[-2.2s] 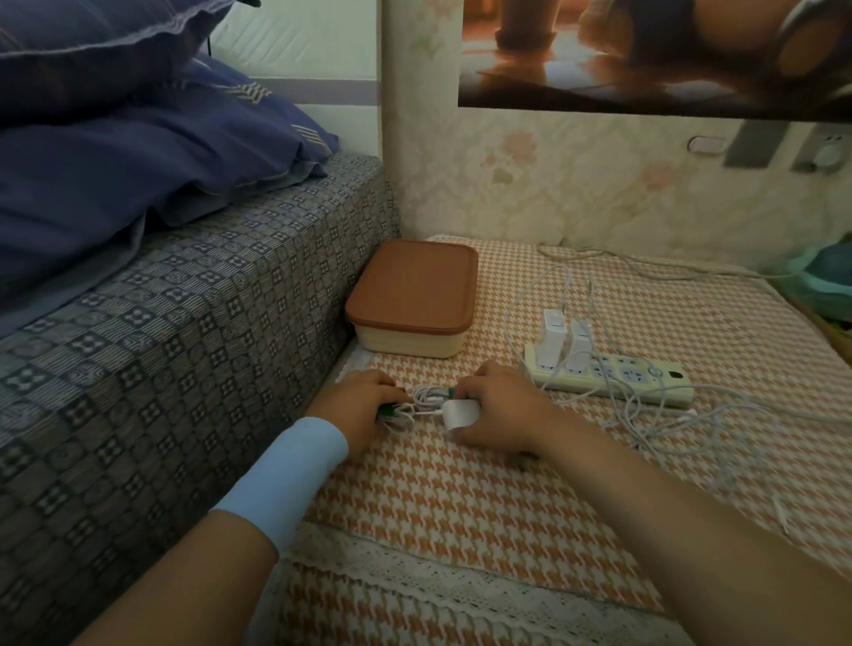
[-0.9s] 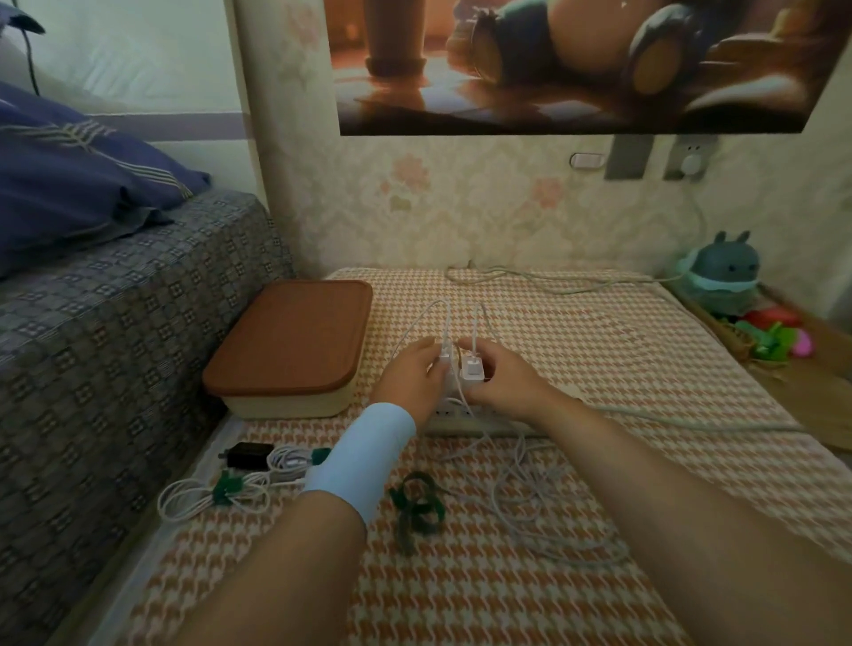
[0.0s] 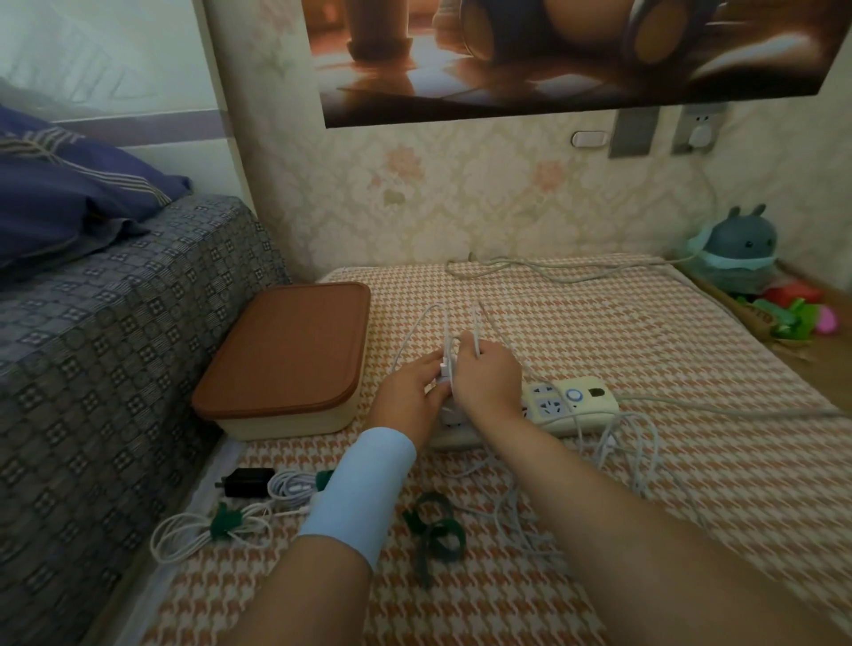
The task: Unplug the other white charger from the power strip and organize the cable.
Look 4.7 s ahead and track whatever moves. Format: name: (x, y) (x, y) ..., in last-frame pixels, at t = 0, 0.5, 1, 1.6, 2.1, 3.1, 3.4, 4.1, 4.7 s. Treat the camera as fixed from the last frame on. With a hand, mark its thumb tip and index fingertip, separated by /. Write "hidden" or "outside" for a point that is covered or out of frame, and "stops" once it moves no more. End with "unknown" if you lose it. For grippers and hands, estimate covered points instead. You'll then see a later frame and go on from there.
white 90W charger: (471, 360) (469, 338) (511, 370) (606, 411) (534, 390) (514, 598) (507, 606) stops
long white charging cable: (539, 506) (542, 493) (641, 571) outside (730, 465) (629, 476) (665, 500) (765, 489) (711, 444)
left hand: (449, 379)/(454, 353) (458, 378)/(445, 348) (567, 381)/(538, 327) (614, 311)/(637, 343) (549, 335)/(561, 344) (585, 563)/(545, 538) (565, 521)/(491, 427) (607, 272)/(543, 340) (426, 340)/(457, 306)
right hand: (471, 328)/(464, 373) (466, 279)/(460, 308) (507, 338)/(510, 337) (651, 282)/(741, 252) (648, 327)/(621, 351) (626, 319)/(616, 339) (623, 344)/(598, 361) (593, 356)/(617, 380) (640, 253)/(615, 286)

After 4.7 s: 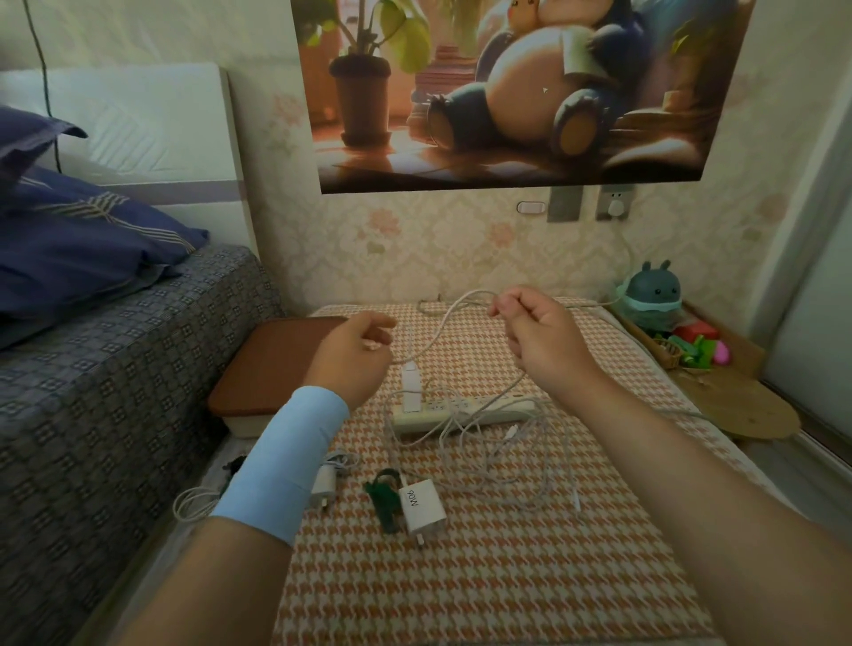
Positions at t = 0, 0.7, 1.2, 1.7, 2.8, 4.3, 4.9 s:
long white charging cable: (473, 373) (454, 400) (456, 401) (481, 460) (490, 433) (451, 459) (442, 437)
cream power strip: (463, 416) (463, 416) (463, 416) (463, 416) (463, 416) (445, 415) (444, 422)
left hand: (380, 349)/(400, 328) (404, 309)/(397, 345) (368, 346)/(387, 323) (406, 459)/(415, 460) (443, 418)/(449, 420) (392, 414)/(399, 397) (403, 405)/(396, 397)
right hand: (503, 297)/(488, 316) (459, 399)/(454, 408) (466, 358)/(459, 372) (509, 425)/(455, 411) (522, 376)/(504, 380) (449, 424)/(445, 385) (432, 390)/(446, 410)

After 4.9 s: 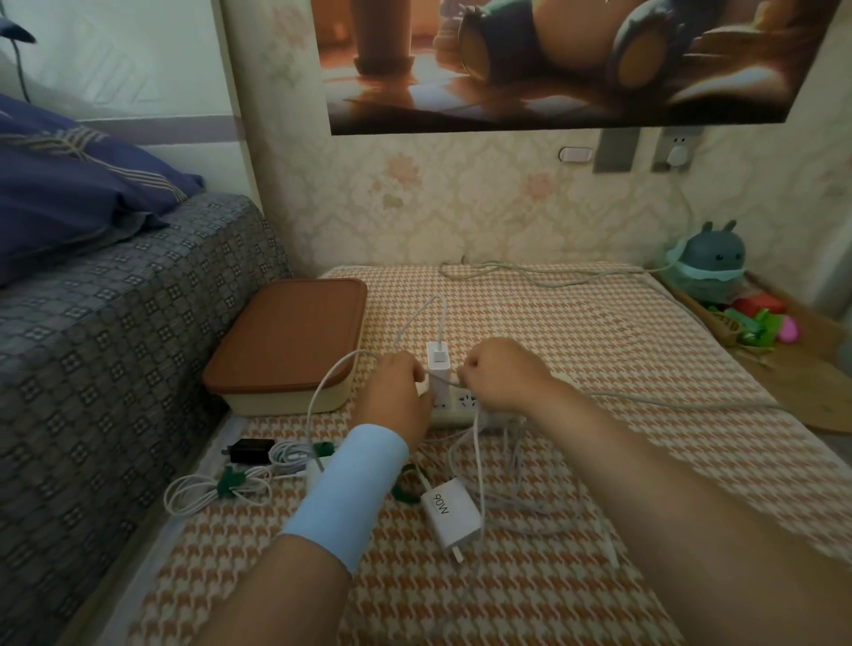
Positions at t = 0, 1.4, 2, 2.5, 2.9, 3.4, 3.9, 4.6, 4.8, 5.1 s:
white 90W charger: (451, 513) (451, 513) (451, 513) (451, 513) (451, 513) (451, 513) (426, 523) (621, 398) (686, 426) hidden
long white charging cable: (477, 426) (482, 451) (467, 452) (476, 449) (480, 419) (504, 443) (487, 424) (506, 437) (543, 439) (575, 467)
cream power strip: (479, 408) (490, 412) (491, 407) (475, 399) (504, 403) stops
slim white charger: (438, 370) (442, 394) (448, 394) (444, 391) (439, 376) stops
left hand: (431, 387)/(422, 378) (433, 423)/(434, 378) (411, 378)/(410, 399) (414, 352)/(434, 364) (414, 384)/(418, 358) (401, 430)/(403, 392) (400, 495)/(428, 431) (429, 365)/(410, 379) (534, 367)/(518, 372) (620, 408)/(628, 393)
right hand: (465, 369)/(481, 394) (451, 354)/(432, 364) (472, 423)/(457, 405) (461, 403)/(446, 373) (476, 365)/(472, 341) (534, 367)/(512, 340) (421, 543)/(439, 508) (566, 398)/(585, 393) (629, 432)/(654, 425) (688, 496)/(699, 481)

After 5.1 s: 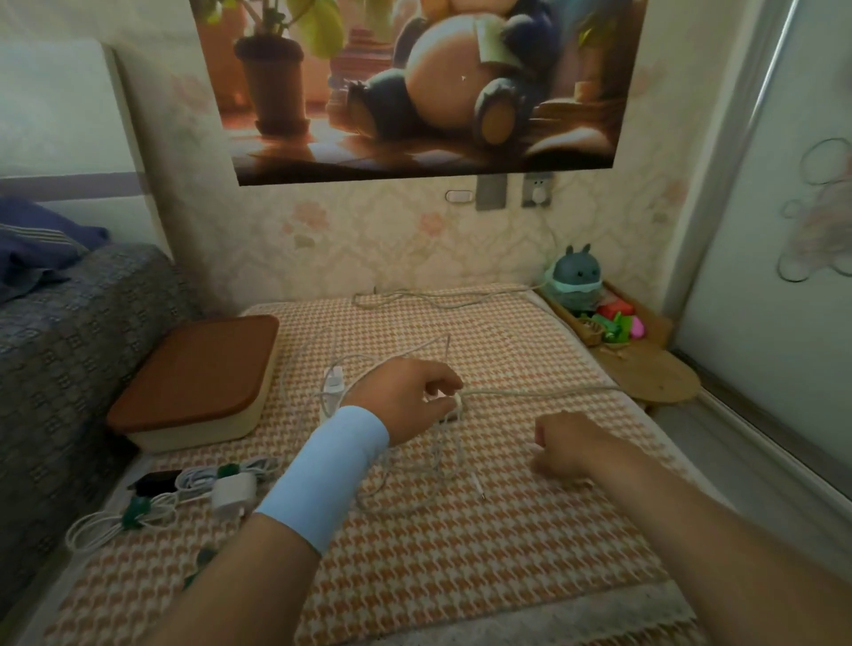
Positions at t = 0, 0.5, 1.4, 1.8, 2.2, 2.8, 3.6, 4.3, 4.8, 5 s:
long white charging cable: (426, 446) (401, 441) (415, 401) (407, 408) (401, 410) (416, 349) (393, 377) (428, 355) (437, 353) (430, 362)
left hand: (454, 396)/(463, 385) (415, 424)/(374, 393) (364, 344)/(370, 364) (432, 362)/(400, 369) (382, 318)/(393, 341) (388, 331)/(405, 327) (404, 306)/(409, 295) (412, 380)/(382, 373) (386, 349)/(373, 392) (413, 337)/(414, 326)
right hand: (531, 462)/(541, 450) (425, 413)/(396, 374) (495, 378)/(489, 375) (422, 345)/(420, 358) (496, 314)/(493, 298) (462, 287)/(440, 320) (382, 351)/(381, 377) (467, 285)/(451, 302) (522, 273)/(498, 290) (469, 288)/(455, 306)

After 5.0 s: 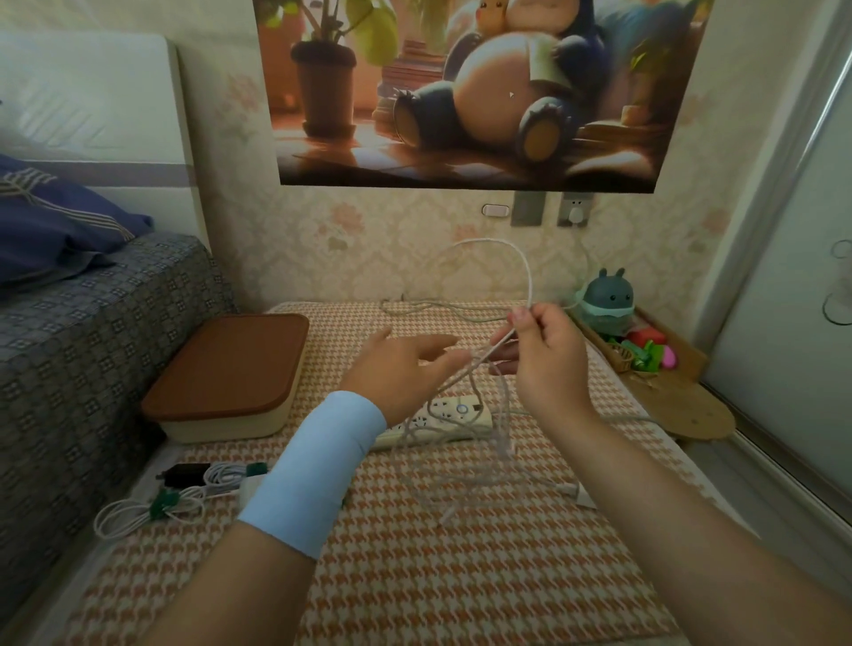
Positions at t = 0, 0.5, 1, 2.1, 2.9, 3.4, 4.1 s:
left hand: (463, 352)/(461, 341) (374, 394)/(403, 372) (483, 400)/(492, 401) (469, 386)/(474, 368) (460, 363)/(469, 363) (394, 340)/(398, 327) (465, 383)/(459, 390)
right hand: (523, 307)/(508, 324) (609, 291)/(577, 298) (558, 284)/(534, 295) (518, 316)/(510, 319) (455, 388)/(453, 353) (482, 352)/(476, 355) (503, 332)/(490, 376)

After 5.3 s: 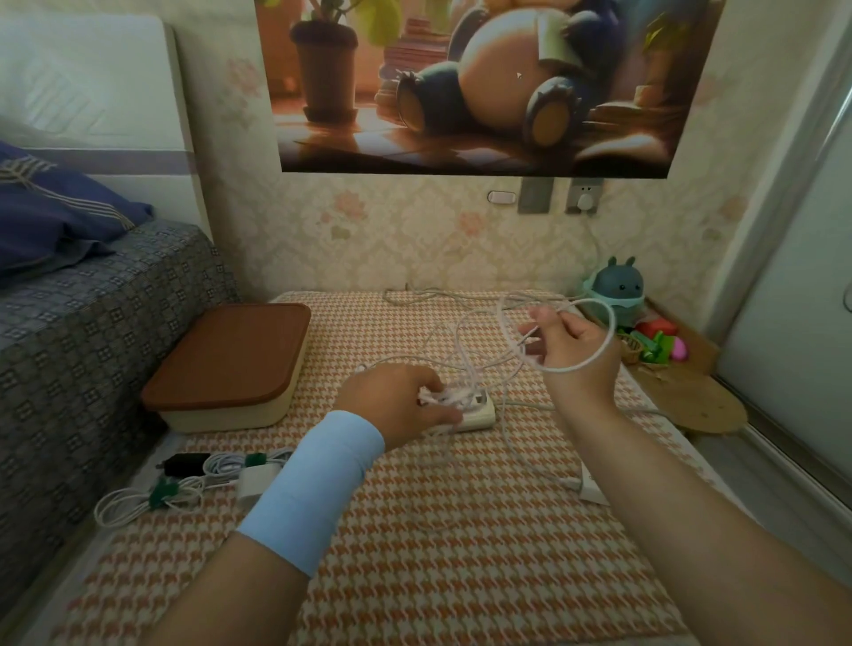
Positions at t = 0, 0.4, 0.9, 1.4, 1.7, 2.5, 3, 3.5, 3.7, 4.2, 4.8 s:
long white charging cable: (493, 362) (509, 380) (471, 382) (453, 370) (433, 385) (433, 372) (432, 355) (418, 376) (421, 376) (437, 390) (477, 381)
left hand: (462, 408)/(441, 395) (472, 376)/(452, 404) (454, 398)/(452, 392) (440, 368)/(425, 402) (436, 368)/(432, 384) (407, 349)/(418, 365) (390, 340)/(413, 348) (367, 320)/(393, 344) (418, 324)/(431, 344) (421, 324)/(444, 341) (441, 426)/(446, 389)
right hand: (543, 305)/(526, 327) (566, 322)/(547, 340) (498, 329)/(485, 349) (462, 341)/(491, 315) (442, 374)/(443, 348) (469, 385)/(456, 359) (482, 352)/(484, 352) (489, 392)/(477, 399) (483, 357)/(462, 329) (439, 384)/(438, 381) (550, 315)/(540, 327)

